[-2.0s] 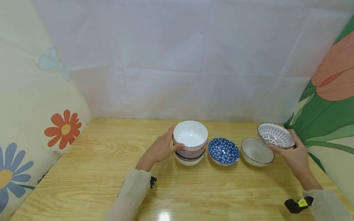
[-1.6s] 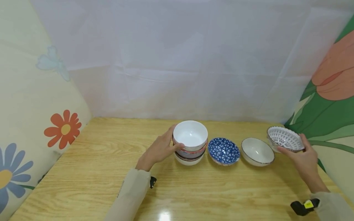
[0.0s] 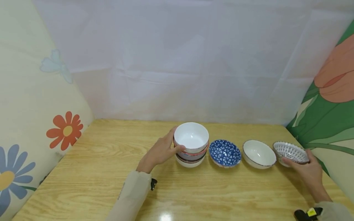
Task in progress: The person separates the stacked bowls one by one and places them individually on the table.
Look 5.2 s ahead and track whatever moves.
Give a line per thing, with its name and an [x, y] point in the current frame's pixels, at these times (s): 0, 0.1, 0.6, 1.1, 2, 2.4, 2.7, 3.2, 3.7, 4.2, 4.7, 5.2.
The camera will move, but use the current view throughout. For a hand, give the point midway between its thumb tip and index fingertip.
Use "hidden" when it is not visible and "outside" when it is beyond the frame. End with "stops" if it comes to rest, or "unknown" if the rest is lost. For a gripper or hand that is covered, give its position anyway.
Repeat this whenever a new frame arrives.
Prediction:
right hand: [291, 153] [291, 153] [292, 154] [291, 156] [291, 154] [295, 148] [289, 142] [268, 136] [249, 133] [235, 133] [221, 135] [209, 135]

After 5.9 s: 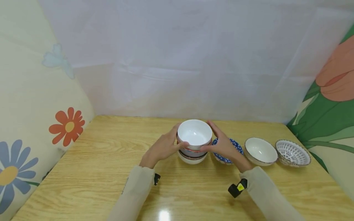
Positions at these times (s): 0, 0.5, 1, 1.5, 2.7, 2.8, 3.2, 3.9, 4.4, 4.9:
white bowl: [195, 133] [195, 134] [195, 133] [197, 132] [213, 135] [214, 137] [217, 145] [214, 166] [205, 179] [196, 186]
right hand: [197, 132] [193, 134] [192, 135] [195, 133] [212, 136] [213, 138] [216, 146] [215, 167] [205, 179] [196, 184]

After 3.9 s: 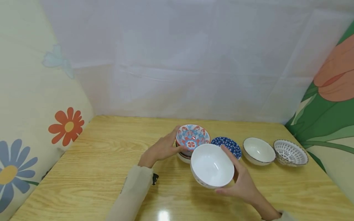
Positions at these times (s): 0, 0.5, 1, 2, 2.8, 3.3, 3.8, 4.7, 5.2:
white bowl: [212, 166] [203, 178] [194, 185] [191, 187] stops
right hand: [213, 167] [203, 179] [194, 183] [191, 185] [199, 166] [199, 149] [194, 140] [192, 138] [198, 136]

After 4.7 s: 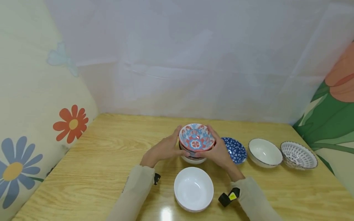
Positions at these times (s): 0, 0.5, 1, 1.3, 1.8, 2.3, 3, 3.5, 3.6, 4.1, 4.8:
red and blue floral bowl: [197, 138] [202, 135] [212, 136] [220, 141] [229, 154] [235, 167] [241, 180] [241, 186] stops
right hand: [196, 138] [202, 136] [211, 137] [219, 142] [229, 156] [235, 168] [241, 180] [240, 185] [240, 186] [240, 186] [242, 184]

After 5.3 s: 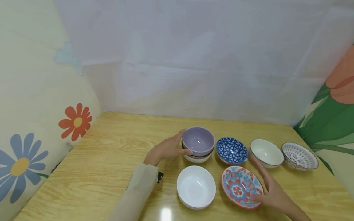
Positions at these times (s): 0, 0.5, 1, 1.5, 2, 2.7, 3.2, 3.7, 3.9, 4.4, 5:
purple bowl: [199, 141] [199, 141] [199, 141] [199, 141] [199, 140] [198, 141] [199, 141] [203, 135] [209, 132] [234, 136] [257, 148]
right hand: [243, 173] [233, 151] [215, 141] [203, 140] [197, 141] [196, 142] [196, 141] [201, 135] [208, 133] [231, 138] [256, 150]

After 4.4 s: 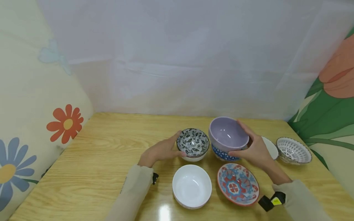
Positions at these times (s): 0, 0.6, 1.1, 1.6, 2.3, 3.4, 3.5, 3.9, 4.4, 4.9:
purple bowl: [228, 134] [252, 145] [267, 159] [275, 172] [280, 179] [282, 181] stops
right hand: [226, 136] [251, 148] [265, 162] [275, 173] [279, 180] [281, 182] [281, 182] [283, 178] [279, 168] [264, 157]

